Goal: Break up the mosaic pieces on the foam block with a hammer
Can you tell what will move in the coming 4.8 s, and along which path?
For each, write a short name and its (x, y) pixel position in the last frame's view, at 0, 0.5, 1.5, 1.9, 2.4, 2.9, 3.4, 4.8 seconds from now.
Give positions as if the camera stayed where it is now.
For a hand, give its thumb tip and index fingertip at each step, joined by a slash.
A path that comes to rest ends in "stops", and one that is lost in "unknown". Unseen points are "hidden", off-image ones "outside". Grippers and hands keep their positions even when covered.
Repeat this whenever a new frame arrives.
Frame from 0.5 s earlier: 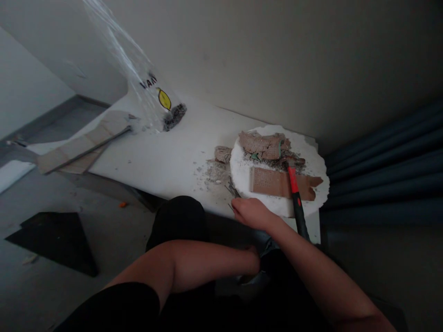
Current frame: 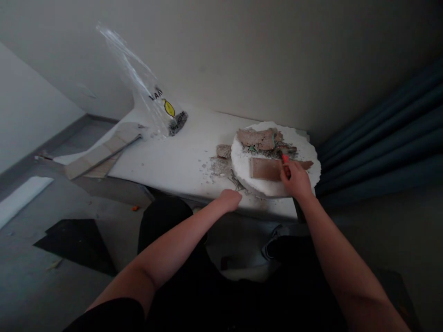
hammer with red and black handle: (287, 172) (293, 179) (290, 175) (290, 174) (290, 174) (296, 170) hidden (281, 185)
left hand: (237, 205)/(238, 203) (241, 200)/(242, 200) (253, 168)/(254, 168) stops
right hand: (283, 172)/(282, 167) (297, 189)/(296, 184) (291, 180)/(291, 175) (290, 180)/(290, 175) (289, 185)/(293, 176) (293, 184)/(295, 169) unknown

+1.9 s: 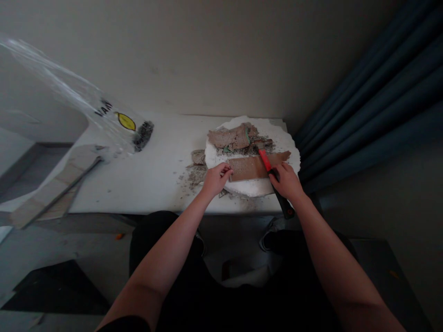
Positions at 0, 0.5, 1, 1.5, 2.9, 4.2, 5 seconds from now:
hammer with red and black handle: (269, 170) (269, 169) (273, 166) hidden (255, 189) (253, 193) (254, 188)
left hand: (232, 171)/(232, 171) (234, 172)/(233, 173) (234, 172)/(233, 173) (234, 172)/(233, 173) (234, 172)/(233, 174) (234, 174)/(232, 175) (237, 182)/(230, 163)

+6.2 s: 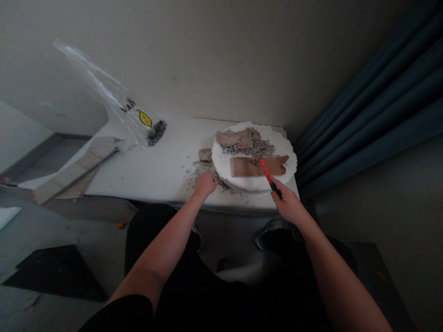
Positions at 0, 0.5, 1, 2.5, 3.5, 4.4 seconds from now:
hammer with red and black handle: (270, 180) (268, 179) (269, 180) (267, 181) (266, 180) (253, 179)
left hand: (214, 181)/(215, 181) (231, 163)/(229, 161) (236, 168)/(238, 168) (238, 167)/(237, 169) stops
right hand: (272, 193)/(270, 175) (272, 194)/(269, 175) (272, 194)/(269, 176) (271, 195)/(267, 178) (271, 196)/(267, 178) (262, 197)/(256, 176)

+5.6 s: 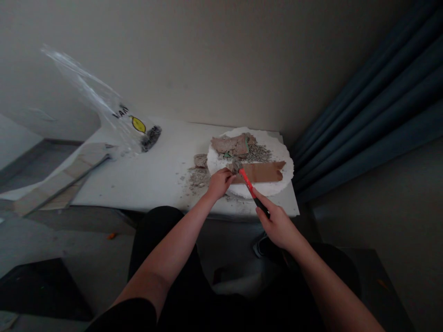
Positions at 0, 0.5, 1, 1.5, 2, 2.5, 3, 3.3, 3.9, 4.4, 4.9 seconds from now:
hammer with red and black handle: (251, 190) (254, 187) (251, 189) (250, 191) (252, 190) (252, 189) (247, 191) (252, 190) (266, 187) stops
left hand: (235, 176)/(234, 180) (235, 176)/(234, 180) (235, 176)/(234, 179) (235, 176)/(234, 179) (234, 176)/(233, 177) (234, 177)/(233, 179) (223, 176)/(224, 168) (209, 177)/(209, 171) (223, 202)/(221, 198) (210, 181)/(212, 178) (220, 175)/(219, 174)
right hand: (259, 210)/(254, 187) (259, 209)/(254, 186) (257, 210)/(253, 187) (257, 210)/(253, 187) (258, 209)/(254, 187) (258, 210)/(252, 187) (254, 212)/(249, 190) (258, 209)/(253, 188) (268, 201)/(266, 183) stops

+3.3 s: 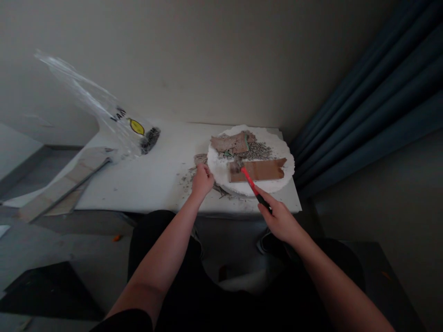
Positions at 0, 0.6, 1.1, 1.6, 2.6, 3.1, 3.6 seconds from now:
hammer with red and black handle: (254, 188) (267, 184) (267, 185) (267, 184) (267, 184) (266, 183) (262, 183)
left hand: (210, 176)/(210, 170) (225, 200)/(224, 196) (212, 180)/(213, 177) (221, 174)/(220, 173) (236, 172)/(235, 172) (237, 174)/(236, 170) (238, 175)/(234, 166)
right hand: (261, 207)/(255, 186) (271, 198)/(267, 180) (270, 198)/(266, 180) (270, 199)/(266, 180) (270, 199)/(266, 180) (271, 199)/(267, 179) (266, 203)/(261, 181)

